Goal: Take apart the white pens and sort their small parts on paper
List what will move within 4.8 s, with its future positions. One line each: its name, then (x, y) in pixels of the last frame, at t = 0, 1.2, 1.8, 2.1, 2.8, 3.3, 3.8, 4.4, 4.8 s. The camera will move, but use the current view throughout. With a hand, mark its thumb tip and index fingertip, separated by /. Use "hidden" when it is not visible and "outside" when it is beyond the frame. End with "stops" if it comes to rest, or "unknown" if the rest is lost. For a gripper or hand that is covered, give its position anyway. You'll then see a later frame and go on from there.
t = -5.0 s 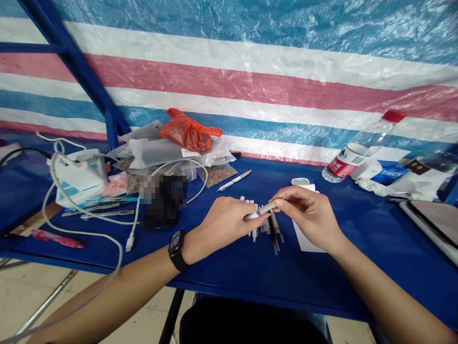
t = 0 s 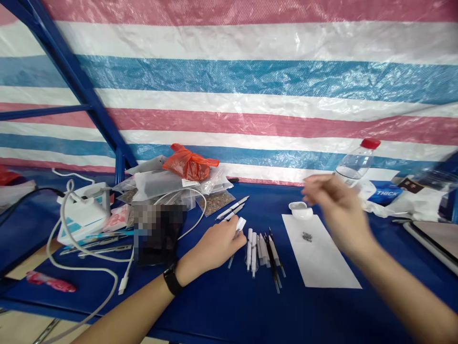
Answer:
white pen barrel: (239, 226) (257, 248) (262, 242) (266, 240) (282, 216) (255, 227) (247, 225) (248, 230) (250, 232)
black ink refill: hidden (289, 217) (287, 216) (278, 225) (306, 200) (265, 215) (257, 207) (259, 212) (260, 214)
grey pen grip with metal tip: hidden hidden hidden hidden hidden hidden (261, 246) (323, 214) (319, 225)
white pen barrel: hidden (251, 240) (255, 239) (257, 238) (240, 222) hidden hidden hidden hidden
left hand: (239, 233)/(237, 237) (269, 240)/(261, 252) (270, 243)/(258, 253) (270, 244)/(257, 254) (245, 224)/(242, 232) (259, 231)/(255, 236) (249, 226)/(246, 233) (249, 231)/(253, 228) (250, 232)/(253, 229)

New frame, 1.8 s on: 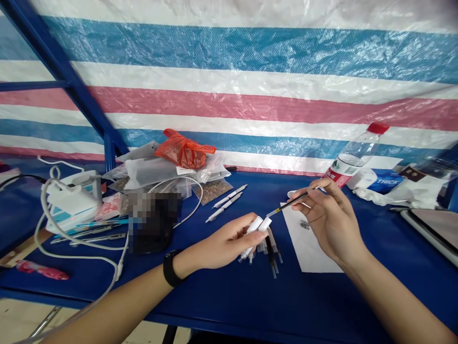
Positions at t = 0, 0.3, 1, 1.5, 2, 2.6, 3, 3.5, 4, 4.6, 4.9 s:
white pen barrel: (260, 230) (264, 228) (282, 204) (253, 215) (245, 213) (246, 218) (248, 220) (252, 222) (268, 247) (265, 243) (265, 244)
black ink refill: (288, 204) (278, 213) (308, 187) (264, 203) (256, 195) (257, 200) (259, 202) (262, 204) (276, 233) stops
grey pen grip with metal tip: hidden hidden hidden hidden (259, 234) (324, 202) (319, 213) (326, 200) (309, 204) (306, 208) (313, 205)
white pen barrel: (253, 227) (255, 227) (237, 211) hidden hidden hidden hidden hidden (240, 219) stops
left hand: (269, 231)/(255, 241) (268, 232)/(255, 242) (243, 212)/(239, 220) (257, 220)/(253, 224) (247, 214)/(244, 222) (247, 219)/(251, 217) (248, 220)/(251, 218) (253, 226)/(255, 228) (269, 256)/(267, 257) (267, 250)/(265, 251) (267, 251)/(267, 252)
right hand: (303, 188)/(311, 194) (283, 202)/(287, 207) (295, 188)/(314, 186) (258, 204)/(273, 199) (256, 233)/(267, 241) (317, 205)/(326, 211) (307, 222)/(311, 225) (304, 209)/(310, 210) (285, 210)/(287, 212) (282, 215)/(280, 217) (290, 202)/(279, 207)

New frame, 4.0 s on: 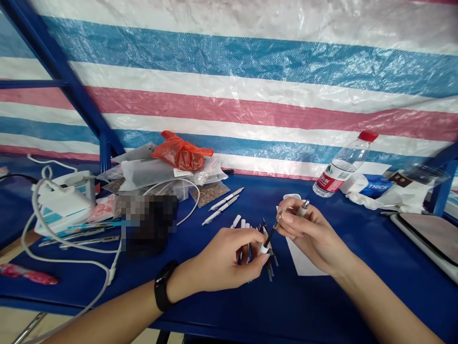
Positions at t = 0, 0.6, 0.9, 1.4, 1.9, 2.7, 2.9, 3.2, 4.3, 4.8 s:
white pen barrel: (263, 249) (259, 245) (260, 247) (260, 248) (261, 247) (258, 245) (259, 250) (259, 250) (244, 226) (245, 226)
grey pen grip with metal tip: (303, 207) (299, 211) (305, 209) (298, 209) (297, 211) (294, 205) (296, 204) (293, 208) (262, 221) (260, 223)
small metal spring: (278, 218) (274, 221) (277, 221) hidden hidden (273, 219) (279, 228) hidden hidden hidden
left hand: (264, 258)/(262, 259) (262, 252)/(260, 254) (262, 254)/(262, 255) (263, 254)/(261, 256) (262, 255)/(260, 256) (260, 251)/(258, 254) (260, 254)/(263, 256) (260, 254)/(263, 256) (253, 227)/(255, 227) (254, 228)/(255, 227)
right hand: (280, 213)/(281, 215) (277, 217)/(275, 220) (284, 205)/(274, 210) (283, 204)/(273, 207) (282, 206)/(271, 207) (294, 191)/(281, 201) (298, 192)/(286, 195) (290, 197)/(280, 198) (264, 216)/(264, 221) (262, 217)/(269, 230)

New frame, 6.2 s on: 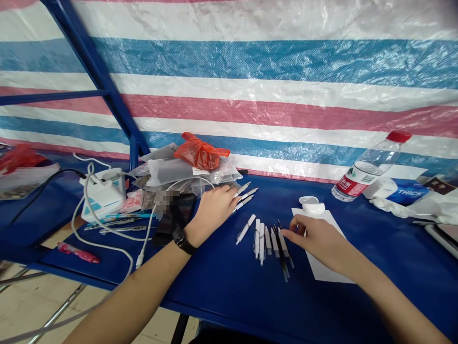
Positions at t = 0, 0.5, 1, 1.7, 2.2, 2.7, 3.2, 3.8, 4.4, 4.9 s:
white pen barrel: (233, 195) hidden hidden (226, 213) stops
grey pen grip with metal tip: (243, 187) hidden hidden (239, 204) stops
white pen barrel: (245, 229) (245, 229) (249, 222) (272, 236) (269, 228) (272, 234) (271, 224) (268, 221) (268, 228) (268, 232)
black ink refill: hidden (282, 239) (282, 239) (303, 211) (285, 214) (288, 223) hidden hidden hidden (277, 230)
grey pen grip with metal tip: (282, 241) (285, 238) (287, 235) (306, 214) (304, 213) (314, 206) (298, 213) (287, 218) (287, 221) (296, 220)
left hand: (236, 197)/(233, 198) (245, 209)/(239, 214) (247, 224)/(242, 227) (266, 240)/(268, 243) (264, 233)/(265, 237) (265, 236)/(267, 239) (268, 228)/(268, 230) (264, 225)/(267, 225) (276, 227)/(274, 235) (279, 231)/(279, 246)
right hand: (279, 229)/(292, 238) (286, 240)/(290, 245) (288, 243)/(294, 246) (300, 210)/(298, 213) (298, 210)/(303, 218) (310, 203)/(309, 205) (289, 217)/(286, 212) (289, 212)/(294, 217) (288, 220)/(289, 198) (302, 220)/(309, 198)

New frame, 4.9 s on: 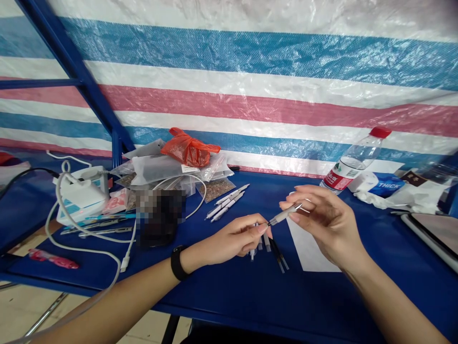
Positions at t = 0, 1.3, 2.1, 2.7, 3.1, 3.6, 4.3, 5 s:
black ink refill: (266, 225) (267, 205) (278, 222) (272, 226) (274, 218) (279, 228) (283, 235) (283, 236)
grey pen grip with metal tip: (284, 214) (323, 213) (315, 207) (301, 219) (301, 213) (313, 215) (304, 219) (304, 219)
small metal spring: hidden hidden (289, 213) (275, 224) (278, 215) (284, 225) (288, 233) hidden
left hand: (269, 225)/(269, 240) (264, 214)/(262, 236) (274, 228)/(266, 255) (272, 228)/(266, 254) (270, 226)/(268, 251) (276, 234)/(273, 256) (281, 239)/(275, 262) (282, 240)/(273, 262)
right hand: (291, 213)/(297, 192) (307, 218)/(312, 222) (296, 210)/(299, 206) (273, 224)/(271, 210) (294, 197)/(285, 184) (323, 185)/(307, 195) (316, 190)/(302, 197) (317, 190)/(298, 198)

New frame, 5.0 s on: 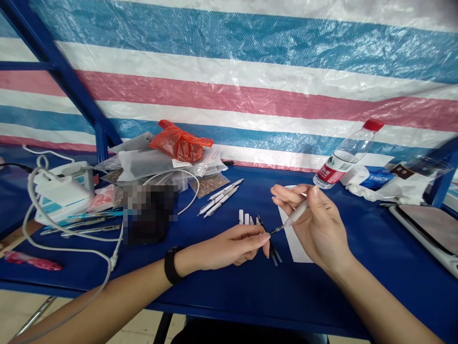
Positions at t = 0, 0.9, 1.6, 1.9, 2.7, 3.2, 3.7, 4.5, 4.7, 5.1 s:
white pen barrel: hidden hidden (251, 223) (246, 218) (245, 222) (251, 222) (225, 194) (224, 201) stops
black ink refill: (276, 230) (267, 221) hidden hidden hidden hidden hidden hidden hidden hidden
grey pen grip with metal tip: (296, 213) (281, 208) (269, 217) (262, 214) (264, 217) (268, 218) (237, 185) (234, 193) stops
white pen barrel: hidden hidden hidden hidden hidden hidden (241, 227) (241, 224) (236, 220) (251, 214)
black ink refill: hidden hidden hidden hidden hidden hidden (270, 240) (276, 207) (280, 204) (286, 197)
left hand: (274, 235)/(266, 257) (268, 225)/(265, 242) (261, 225)/(251, 235) (257, 221)/(251, 230) (254, 222)/(255, 222) (254, 221)/(254, 223) (226, 194)/(229, 189) (237, 219)/(230, 226) (234, 223)/(231, 228) (241, 217)/(241, 223)
right hand: (310, 183)/(291, 192) (282, 200)/(267, 203) (261, 212)/(270, 224) (264, 209)/(268, 216) (259, 216)/(265, 227) (261, 215)/(273, 231) (268, 224)/(277, 228) (274, 213)/(278, 217) (275, 203)/(282, 203) (285, 193)/(290, 201)

